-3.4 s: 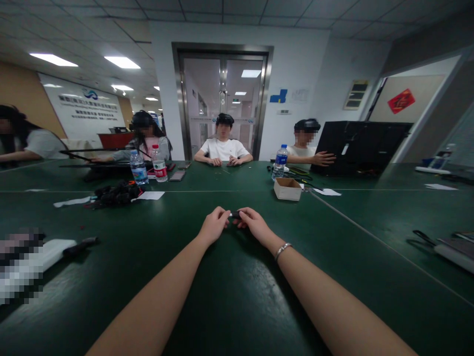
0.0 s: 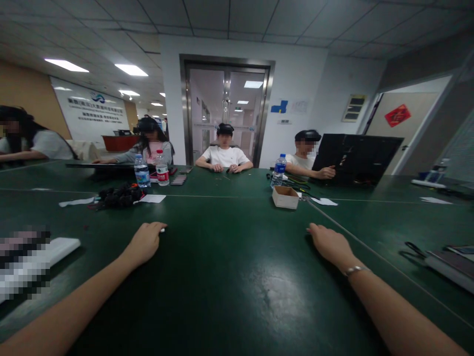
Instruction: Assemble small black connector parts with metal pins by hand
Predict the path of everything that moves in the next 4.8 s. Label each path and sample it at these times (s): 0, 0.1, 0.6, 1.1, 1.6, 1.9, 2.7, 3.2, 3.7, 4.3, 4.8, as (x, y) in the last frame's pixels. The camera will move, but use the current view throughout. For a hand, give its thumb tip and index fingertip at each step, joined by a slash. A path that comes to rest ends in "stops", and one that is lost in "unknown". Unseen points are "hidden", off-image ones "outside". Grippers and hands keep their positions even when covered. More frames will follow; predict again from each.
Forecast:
black connector with metal tip: (310, 230) (317, 231) (341, 234) (346, 238) (352, 243) (356, 246) stops
black connector with metal tip: (162, 230) (186, 224) (224, 223) (225, 222) (225, 225) (230, 222) (226, 217) (233, 222) stops
left hand: (160, 232)/(166, 226) (185, 226)/(191, 222) (224, 227)/(229, 223) (223, 227)/(229, 223) (226, 226)/(231, 223) (233, 224)/(238, 219) (228, 218)/(230, 212) (229, 220)/(226, 216) stops

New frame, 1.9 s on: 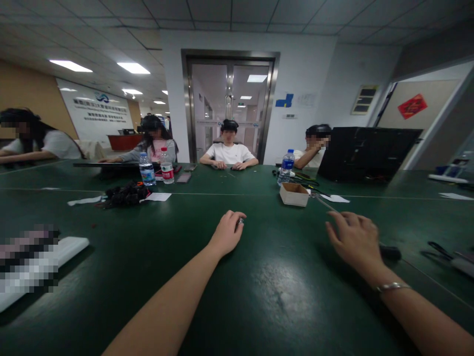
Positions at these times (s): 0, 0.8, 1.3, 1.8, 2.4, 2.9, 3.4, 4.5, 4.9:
left hand: (242, 224)/(247, 218) (236, 217)/(238, 211) (238, 219)/(234, 215) stops
right hand: (327, 224)/(328, 217) (233, 227)/(237, 226) (239, 226)/(237, 222) (238, 226)/(237, 221) (239, 226)/(235, 221) (237, 225)/(234, 219) (238, 220)/(237, 215) (236, 220)/(239, 217) (236, 217)/(241, 222)

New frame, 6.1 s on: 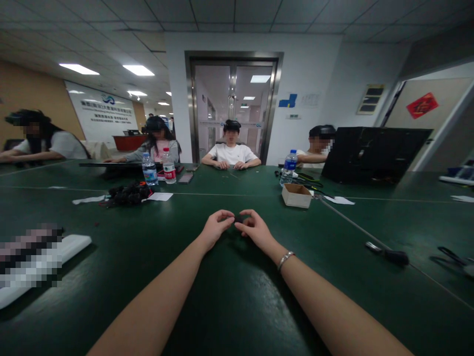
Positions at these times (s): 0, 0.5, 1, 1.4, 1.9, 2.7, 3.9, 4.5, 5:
black connector with metal tip: (237, 220) (237, 219) (237, 219) (238, 219) (237, 220) (237, 222) (236, 220) (237, 221) (174, 230)
left hand: (236, 219)/(234, 216) (236, 219)/(234, 216) (235, 219)/(234, 215) (235, 222)/(233, 216) (235, 216)/(233, 213) (237, 214)/(234, 224) (231, 209)/(234, 224) (233, 213)/(238, 216) (199, 218)/(195, 224)
right hand: (236, 223)/(240, 217) (238, 217)/(241, 222) (239, 217)/(242, 218) (240, 216)/(241, 218) (240, 217)/(240, 219) (238, 217)/(238, 218) (238, 220)/(239, 217) (233, 228)/(239, 221) (257, 230)/(253, 218)

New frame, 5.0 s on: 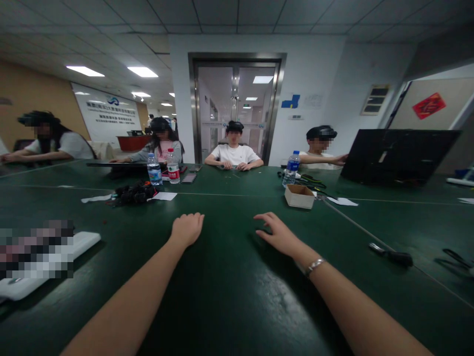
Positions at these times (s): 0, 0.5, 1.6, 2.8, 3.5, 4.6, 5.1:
black connector with metal tip: (392, 255) (368, 245) (249, 232) (246, 224) stops
black connector with metal tip: (180, 229) (117, 236) (120, 234) (105, 241) stops
left hand: (203, 217)/(199, 223) (119, 237)/(117, 239) (121, 235)/(117, 237) (242, 226)/(241, 215) (237, 224)/(241, 214) (240, 222)/(241, 219) (240, 222)/(242, 220)
right hand: (261, 230)/(257, 219) (356, 238)/(363, 233) (249, 232)/(243, 230) (244, 229)/(239, 217) (250, 229)/(240, 215) (245, 230)/(240, 215) (245, 230)/(239, 216)

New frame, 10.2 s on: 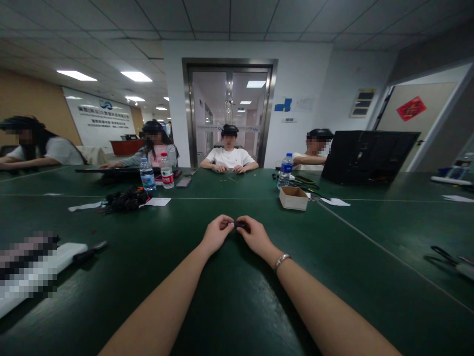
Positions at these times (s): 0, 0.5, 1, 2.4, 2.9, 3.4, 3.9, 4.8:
right hand: (239, 229)/(235, 223) (239, 229)/(236, 223) (239, 229)/(236, 223) (238, 231)/(239, 213) (238, 229)/(235, 221) (239, 232)/(233, 225) (240, 231)/(234, 225) (237, 232)/(235, 231)

